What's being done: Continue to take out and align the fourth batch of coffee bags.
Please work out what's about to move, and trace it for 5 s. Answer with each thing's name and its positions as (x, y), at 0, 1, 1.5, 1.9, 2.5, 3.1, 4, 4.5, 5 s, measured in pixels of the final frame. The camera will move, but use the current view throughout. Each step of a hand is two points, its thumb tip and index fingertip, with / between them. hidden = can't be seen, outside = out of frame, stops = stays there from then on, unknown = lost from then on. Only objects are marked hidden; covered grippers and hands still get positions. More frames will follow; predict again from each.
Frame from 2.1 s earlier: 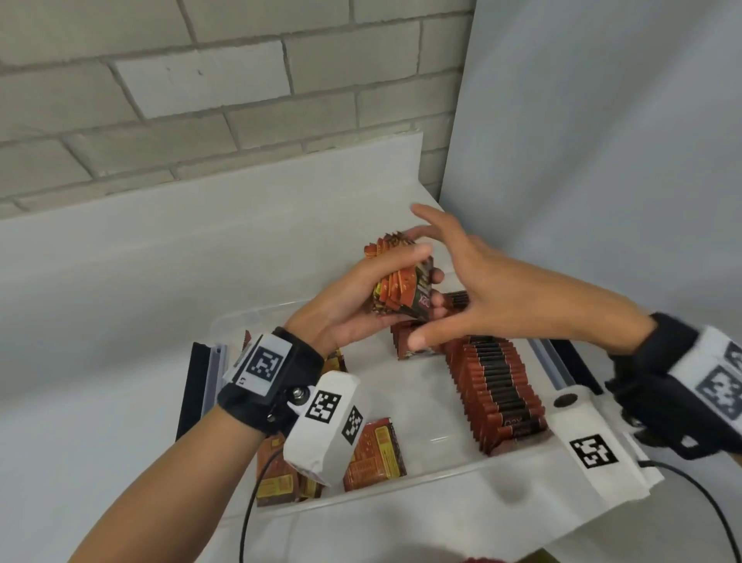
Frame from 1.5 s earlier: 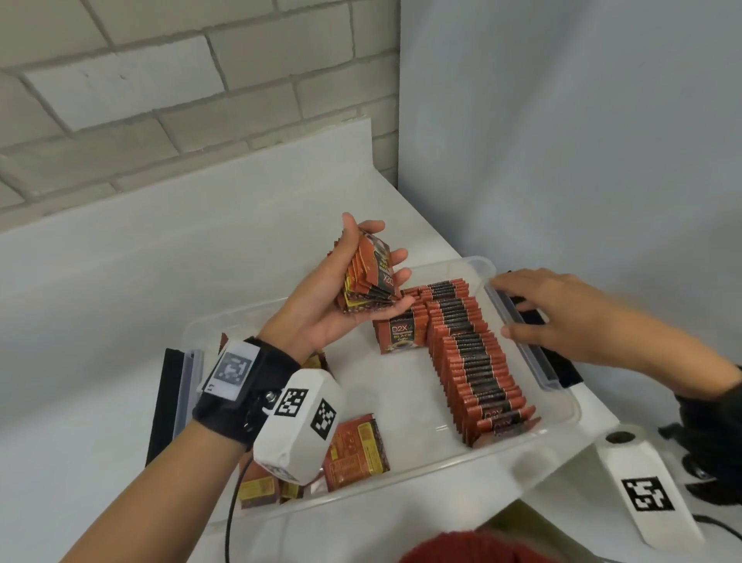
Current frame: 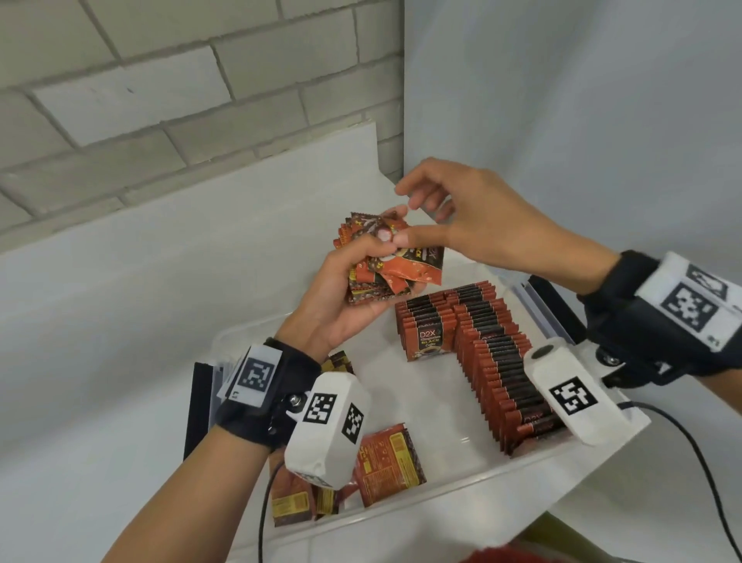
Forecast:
stack of red coffee bags: (373, 260) (349, 245) (346, 245) (346, 244) (357, 244) (370, 250) (375, 258) (348, 238) (358, 242)
red and black coffee sachet: (414, 262) (431, 335) (427, 344) (428, 343) (430, 345) (430, 345) (430, 345) hidden hidden
red and black coffee sachet: hidden (378, 235) (374, 235) (374, 234) (395, 233) (417, 228) (418, 223) (431, 318) (430, 348)
left hand: (397, 246)/(408, 220) (373, 227)/(376, 206) (365, 222)/(369, 204) (366, 222)/(368, 205) (381, 219)/(380, 191) (407, 241)/(406, 211) (415, 268)/(415, 230) (376, 224)/(377, 215) (379, 231)/(383, 221)
right hand: (390, 233)/(395, 192) (424, 308)/(417, 306) (427, 334)/(424, 335) (422, 330)/(423, 330) (403, 247)/(407, 252) (423, 190)/(414, 199) (432, 199)/(434, 199) (440, 298)/(435, 294) (431, 337)/(430, 333)

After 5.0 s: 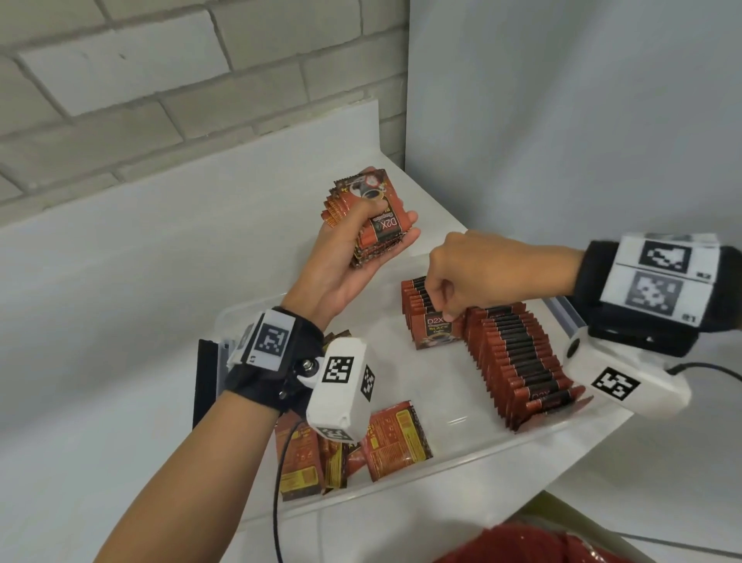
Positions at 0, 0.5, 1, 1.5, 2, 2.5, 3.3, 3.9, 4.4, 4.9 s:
stack of red coffee bags: (365, 217) (368, 222) (380, 230) (379, 226) (361, 215) (361, 217) (364, 216) (371, 222) (377, 227) (360, 218)
red and black coffee sachet: (376, 209) (389, 210) (426, 185) (418, 182) (437, 309) (435, 327) (444, 333) stops
red and black coffee sachet: hidden hidden hidden hidden (365, 211) (366, 213) (374, 209) (411, 162) (417, 205) (418, 224)
left hand: (387, 206)/(391, 196) (397, 215)/(395, 192) (397, 198)/(411, 192) (409, 221)/(411, 194) (369, 184)/(379, 179) (371, 184)/(384, 186) (378, 197)/(377, 165) (365, 179)/(394, 173) (407, 218)/(405, 179) (388, 192)/(392, 176)
right hand: (438, 315)/(437, 311) (421, 275)/(425, 257) (448, 154)/(428, 155) (439, 188)/(436, 186) (435, 299)/(434, 291) (444, 327)/(449, 308) (423, 270)/(440, 260) (432, 172)/(443, 172) (413, 172)/(402, 174) (435, 216)/(436, 218)

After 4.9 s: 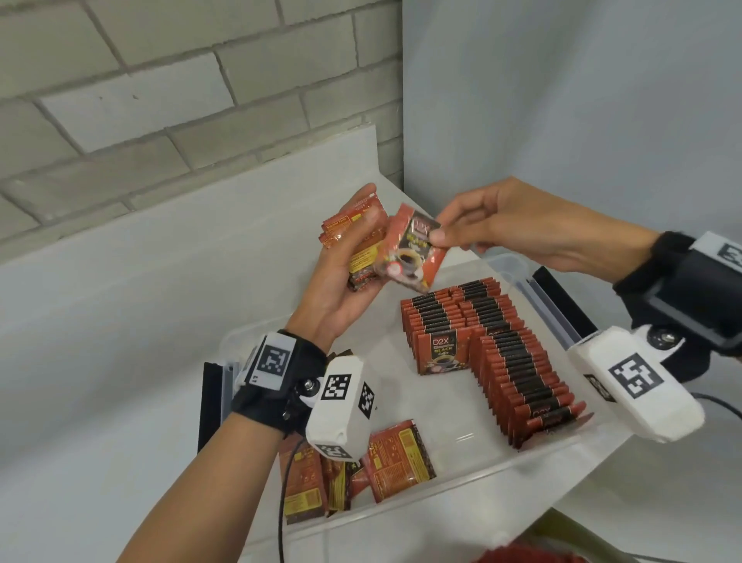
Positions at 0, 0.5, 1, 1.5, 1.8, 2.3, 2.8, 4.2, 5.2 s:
stack of red coffee bags: (357, 241) (365, 241) (367, 242) (371, 247) (373, 249) (379, 256) (357, 240) (365, 243) (376, 251)
red and black coffee sachet: (412, 247) (441, 356) (442, 354) (445, 353) (445, 353) (445, 353) (445, 353) hidden hidden
red and black coffee sachet: hidden (368, 241) (370, 242) (384, 243) (392, 242) (416, 247) (408, 234) (445, 358) (447, 361)
red and black coffee sachet: hidden hidden hidden hidden hidden hidden hidden (369, 242) (396, 226)
left hand: (383, 217)/(387, 200) (373, 214)/(377, 199) (375, 224)/(379, 193) (396, 232)/(390, 191) (389, 218)/(394, 193) (401, 230)/(411, 210) (388, 223)/(380, 187) (373, 221)/(379, 190) (357, 197)/(401, 199)
right hand: (429, 238)/(430, 240) (443, 352)/(450, 342) (446, 351)/(460, 333) (417, 272)/(429, 270) (420, 248)/(416, 236) (428, 238)/(418, 228) (418, 247)/(413, 253) (445, 351)/(451, 340) (416, 242)/(419, 231)

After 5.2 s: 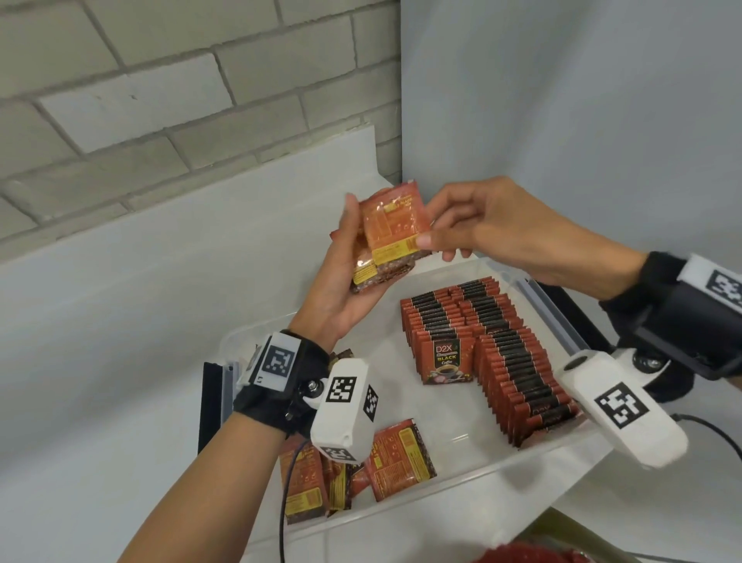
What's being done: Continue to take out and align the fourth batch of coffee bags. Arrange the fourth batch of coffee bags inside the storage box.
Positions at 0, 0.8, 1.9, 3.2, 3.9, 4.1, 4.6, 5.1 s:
stack of red coffee bags: (376, 251) (365, 250) (364, 244) hidden (379, 347) (395, 355) (397, 291) (405, 297)
red and black coffee sachet: (395, 225) (412, 254) (433, 343) (448, 362) (451, 355) stops
red and black coffee sachet: hidden hidden hidden hidden hidden hidden (401, 287) (447, 246)
left hand: (357, 197)/(401, 199) (402, 235)/(397, 198) (362, 202)/(377, 193) (406, 296)/(460, 279) (397, 362)/(402, 353) (415, 367)/(431, 356) (434, 285)/(439, 266) (390, 229)/(453, 268)
right hand: (416, 241)/(419, 230) (445, 255)/(426, 222) (447, 341)/(450, 335) (441, 397)/(445, 388) (430, 407)/(418, 361) (431, 403)/(420, 365) (440, 314)/(439, 308) (455, 263)/(456, 248)

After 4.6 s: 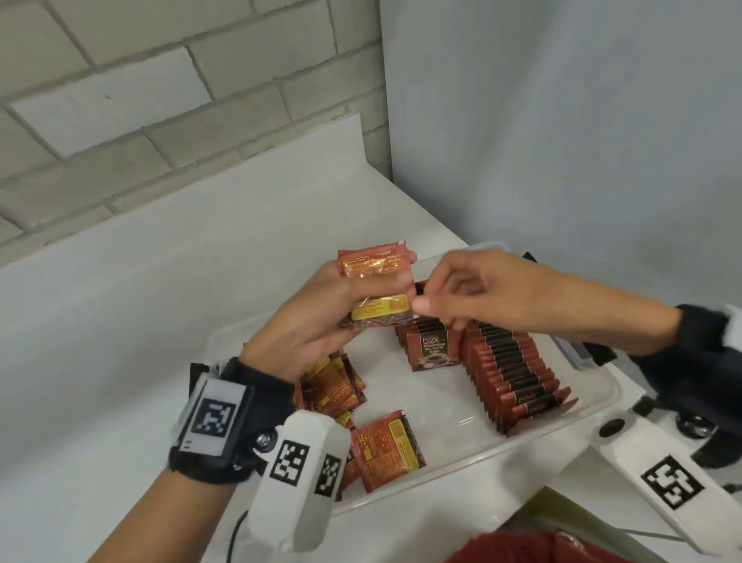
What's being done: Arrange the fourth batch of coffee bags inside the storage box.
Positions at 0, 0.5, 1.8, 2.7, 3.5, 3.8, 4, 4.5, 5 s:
stack of red coffee bags: (377, 286) (387, 290) (360, 267) (362, 267) (382, 276) (396, 290) (399, 289) hidden hidden
red and black coffee sachet: (378, 282) (421, 238) (417, 250) (433, 352) (433, 358) (433, 358) (433, 358) hidden hidden
red and black coffee sachet: hidden (386, 290) (360, 268) (361, 268) (381, 277) (395, 290) (398, 290) (439, 352) (432, 359)
left hand: (412, 278)/(419, 259) (368, 222)/(435, 259) (375, 226)/(384, 212) (387, 239)/(389, 228) (414, 259)/(400, 229) (429, 300)/(417, 239) (433, 302)/(423, 249) (424, 343)/(419, 337) (441, 348)/(460, 303)
right hand: (416, 308)/(420, 301) (432, 255)/(433, 240) (430, 271)/(429, 264) (433, 349)/(430, 343) (396, 224)/(400, 230) (399, 260)/(398, 258) (403, 260)/(405, 259) (441, 324)/(445, 314) (426, 396)/(427, 375)

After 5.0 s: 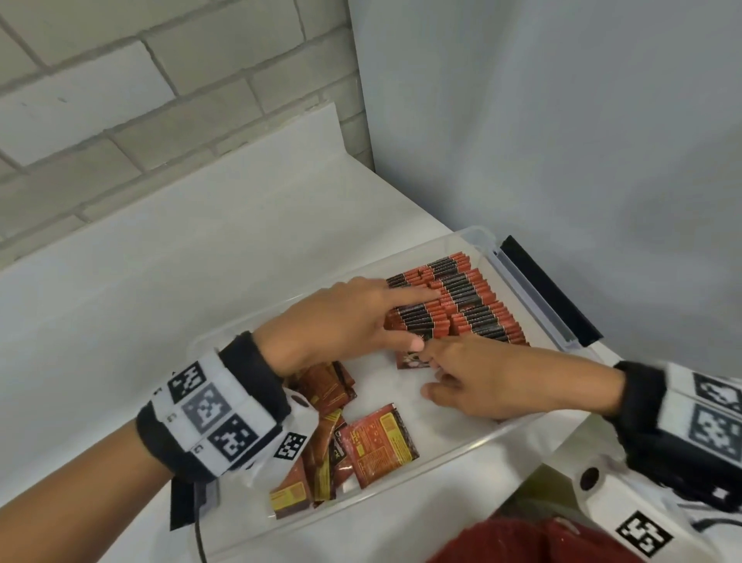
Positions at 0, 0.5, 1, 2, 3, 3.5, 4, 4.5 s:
bunch of orange-red coffee bags: (327, 392) (327, 392) (327, 392) (327, 392) (250, 420) (253, 427) (250, 429) (250, 336)
left hand: (426, 340)/(444, 293) (362, 351)/(369, 313) (389, 381)/(429, 350) (279, 419)/(322, 354) (278, 414)/(308, 346) (277, 444)/(309, 383) (293, 447)/(296, 416) (295, 299)/(311, 257)
right hand: (414, 389)/(416, 367) (412, 390)/(416, 368) (413, 388)/(425, 376) (370, 461)/(347, 400) (307, 419)/(313, 389) (321, 458)/(329, 427) (302, 438)/(313, 439) (314, 268)/(315, 286)

